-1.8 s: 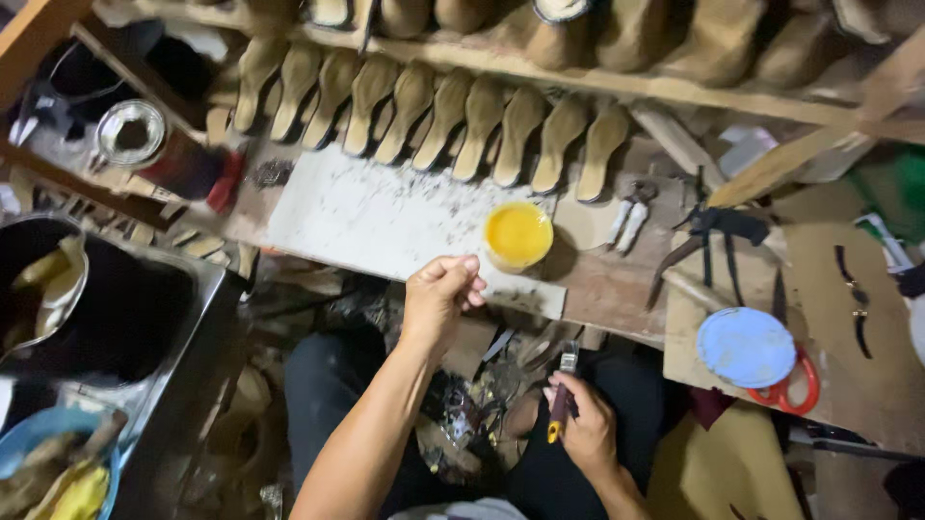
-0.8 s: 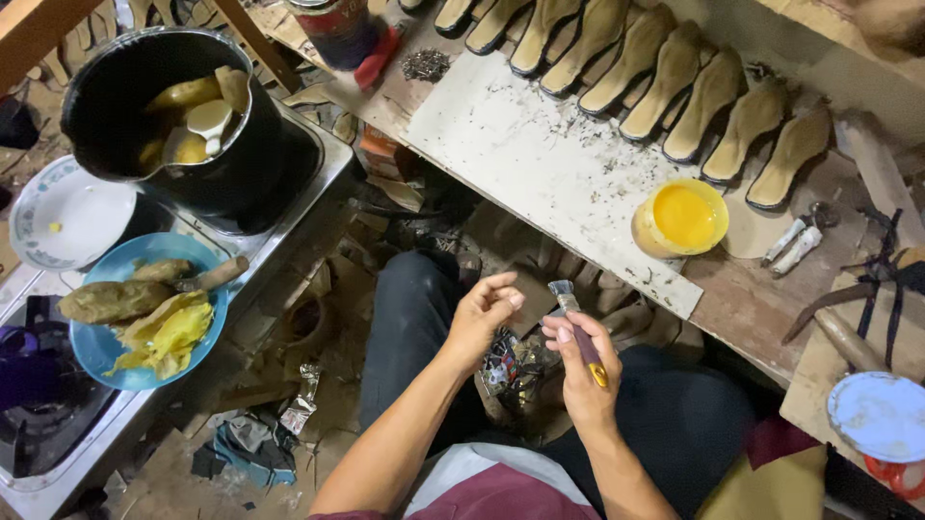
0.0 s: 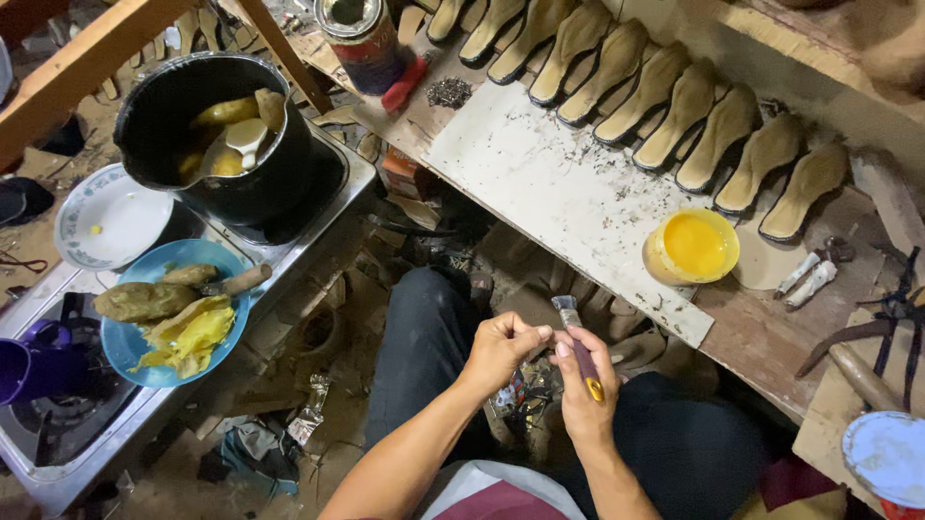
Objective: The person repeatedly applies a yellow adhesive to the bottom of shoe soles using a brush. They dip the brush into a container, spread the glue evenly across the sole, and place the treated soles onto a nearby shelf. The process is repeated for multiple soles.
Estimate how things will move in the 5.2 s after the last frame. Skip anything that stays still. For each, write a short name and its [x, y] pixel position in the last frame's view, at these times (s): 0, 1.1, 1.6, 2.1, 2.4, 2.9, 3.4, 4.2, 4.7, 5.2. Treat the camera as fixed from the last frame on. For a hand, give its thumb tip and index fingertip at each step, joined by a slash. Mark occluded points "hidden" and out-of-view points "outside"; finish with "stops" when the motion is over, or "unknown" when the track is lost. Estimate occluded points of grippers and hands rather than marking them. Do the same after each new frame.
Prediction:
glue brush with maroon and yellow handle: [580, 351] hidden hidden hidden [622, 420] outside outside outside outside outside
left hand: [543, 328]/[531, 342] [511, 310]/[510, 320] unknown

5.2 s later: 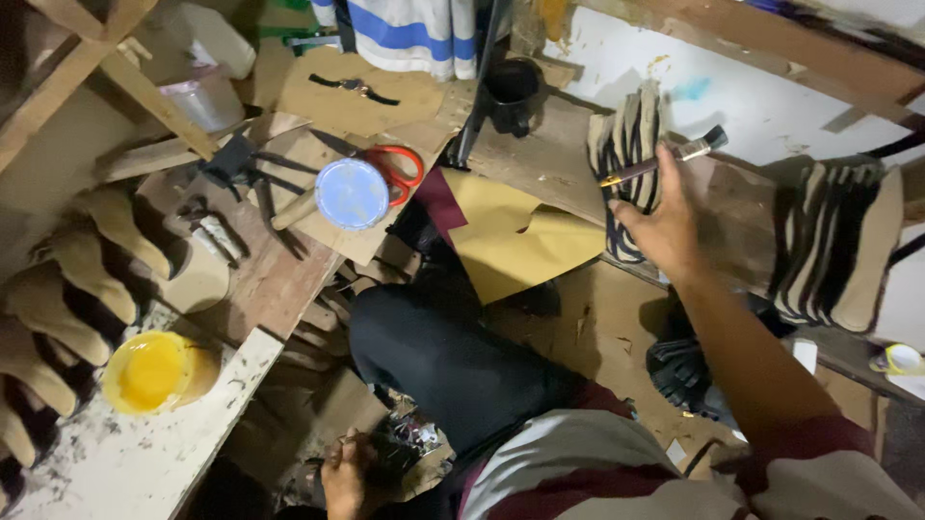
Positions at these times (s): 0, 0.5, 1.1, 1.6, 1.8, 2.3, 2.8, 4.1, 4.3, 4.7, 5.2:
glue brush with maroon and yellow handle: [662, 160] [687, 161] [631, 232] [358, 431] [357, 415] [277, 293] [132, 342] [181, 406] [160, 383] [225, 429] [290, 488]
small bunch of tan black-edged soles: [610, 181] [616, 181] [588, 212] [325, 442] [335, 466] [334, 462] [261, 507] [272, 485] [283, 475] [267, 476] [227, 491]
second bunch of tan black-edged soles: [643, 170] [654, 174] [635, 190] [635, 190] [635, 190] hidden hidden hidden hidden hidden hidden
left hand: [350, 427]/[367, 434] [354, 429]/[367, 435] [355, 426]/[363, 412] [320, 466]/[355, 405] [348, 489]/[360, 438] [363, 474]/[340, 437] outside/[263, 480] [289, 507]/[278, 458] [304, 495]/[292, 452] [275, 501]/[273, 450] [254, 501]/[227, 472]
right hand: [612, 206]/[667, 142] [646, 210]/[691, 151] [598, 289]/[617, 225] [400, 461]/[340, 426] [354, 432]/[338, 415] [274, 310]/[262, 301] [133, 364]/[142, 345] [197, 434]/[177, 418] [162, 428]/[152, 411] [237, 456]/[231, 447] [300, 506]/[285, 500]

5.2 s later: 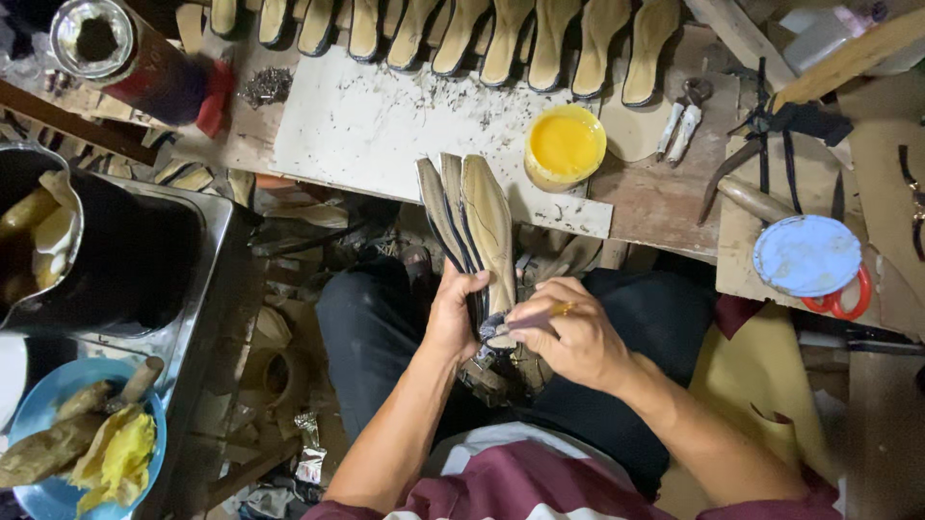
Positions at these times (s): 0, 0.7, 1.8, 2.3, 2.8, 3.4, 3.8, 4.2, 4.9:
glue brush with maroon and yellow handle: [526, 321] [621, 169] [596, 188] [540, 311] [535, 343] [572, 329] [570, 351] [603, 284] [640, 224]
small bunch of tan black-edged soles: [473, 246] [446, 263] [492, 292] [482, 265] [471, 250] [481, 251] [479, 251] [498, 278] [518, 294]
left hand: [483, 279]/[483, 236] [450, 285]/[451, 244] [477, 323]/[510, 294] [476, 285]/[493, 255] [479, 278]/[479, 237] [482, 273]/[489, 240] [479, 280]/[489, 244] [487, 313]/[514, 277] [506, 337]/[525, 289]
right hand: [512, 335]/[517, 321] [590, 191]/[591, 182] [572, 211]/[572, 198] [523, 331]/[525, 321] [523, 353]/[523, 334] [542, 340]/[544, 321] [552, 354]/[552, 334] [575, 282]/[581, 264] [602, 227]/[606, 210]

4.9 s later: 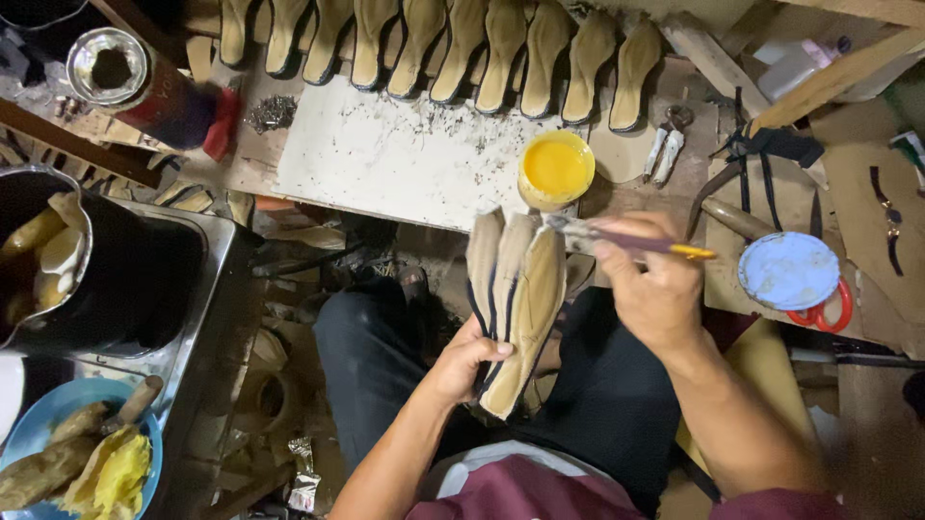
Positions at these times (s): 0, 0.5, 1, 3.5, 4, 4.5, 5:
glue brush with maroon and yellow handle: [629, 240] [587, 275] [577, 320] hidden hidden outside [610, 126]
small bunch of tan black-edged soles: [515, 311] [508, 308] [474, 284] [452, 240] [458, 247] [461, 253] [456, 276]
left hand: [503, 352]/[521, 305] [497, 344]/[518, 301] [473, 312]/[484, 272] [451, 280]/[475, 223] [452, 288]/[473, 232] [447, 285]/[471, 248] [447, 284]/[469, 268]
right hand: [593, 244]/[597, 227] [562, 284]/[562, 269] [564, 328]/[562, 312] unknown

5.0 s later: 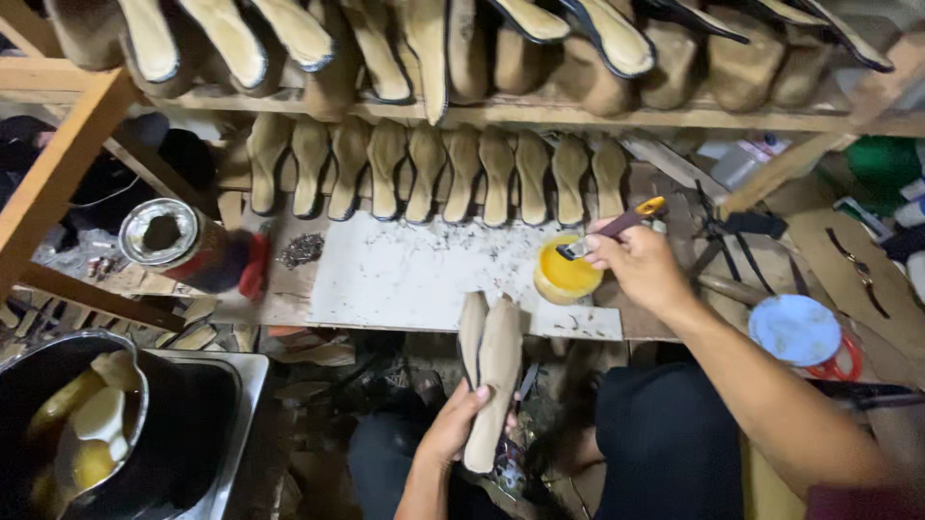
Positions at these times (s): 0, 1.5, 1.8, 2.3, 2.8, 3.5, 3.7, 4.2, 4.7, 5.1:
glue brush with maroon and yellow handle: [611, 228] [588, 328] [573, 380] [579, 453] [625, 307] [618, 266] [627, 276] [601, 342] [613, 389] [589, 423]
small bunch of tan black-edged soles: [490, 378] [539, 410] [526, 391] [504, 370] [483, 375] [514, 398] [530, 401] [537, 392] [525, 379] [524, 380]
left hand: [484, 389]/[499, 368] [541, 429]/[534, 387] [510, 397]/[537, 379] [508, 384]/[509, 350] [488, 388]/[484, 350] [506, 420]/[513, 374] [521, 428]/[534, 382] [527, 416]/[538, 373] [523, 400]/[525, 358] [525, 404]/[526, 360]
right hand: [589, 236]/[584, 230] [572, 352]/[570, 339] [568, 402]/[565, 391] [576, 467]/[571, 449] [604, 333]/[603, 321] [608, 283]/[609, 277] [609, 300]/[603, 291] [590, 360]/[582, 352] [600, 408]/[593, 395] [584, 432]/[579, 414]

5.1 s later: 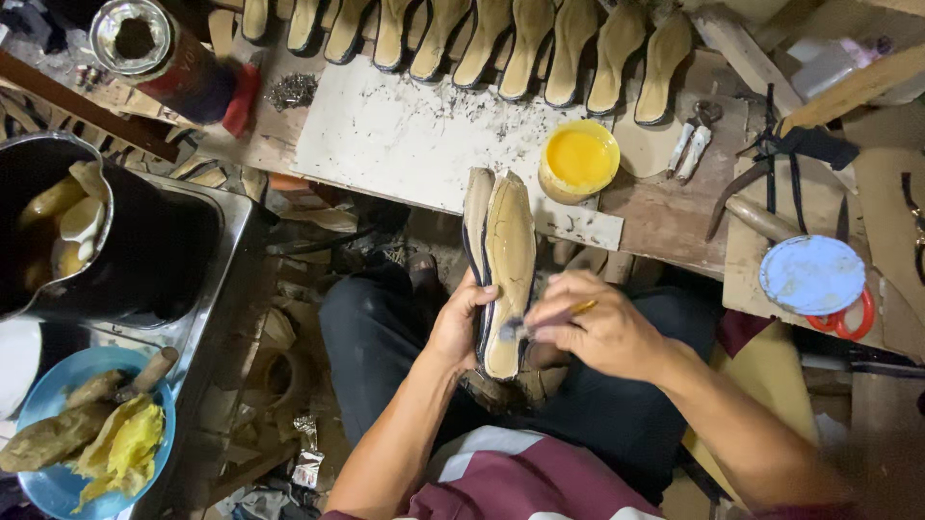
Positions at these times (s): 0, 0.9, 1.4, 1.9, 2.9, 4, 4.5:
glue brush with maroon and yellow handle: [548, 319] [571, 335] [555, 370] [651, 227] [633, 255] [622, 255] [627, 284]
small bunch of tan black-edged soles: [500, 270] [499, 259] [493, 247] [536, 294] [523, 300] [513, 274] [463, 241]
left hand: [494, 293]/[508, 251] [497, 276]/[504, 235] [487, 264]/[495, 227] [519, 328]/[536, 276] [499, 324]/[532, 282] [492, 298]/[518, 250] [466, 261]/[465, 216]
right hand: [541, 327]/[540, 309] [548, 351]/[547, 334] [550, 371]/[550, 352] [615, 236]/[620, 218] [602, 264]/[603, 249] [590, 263]/[589, 246] [604, 288]/[600, 268]

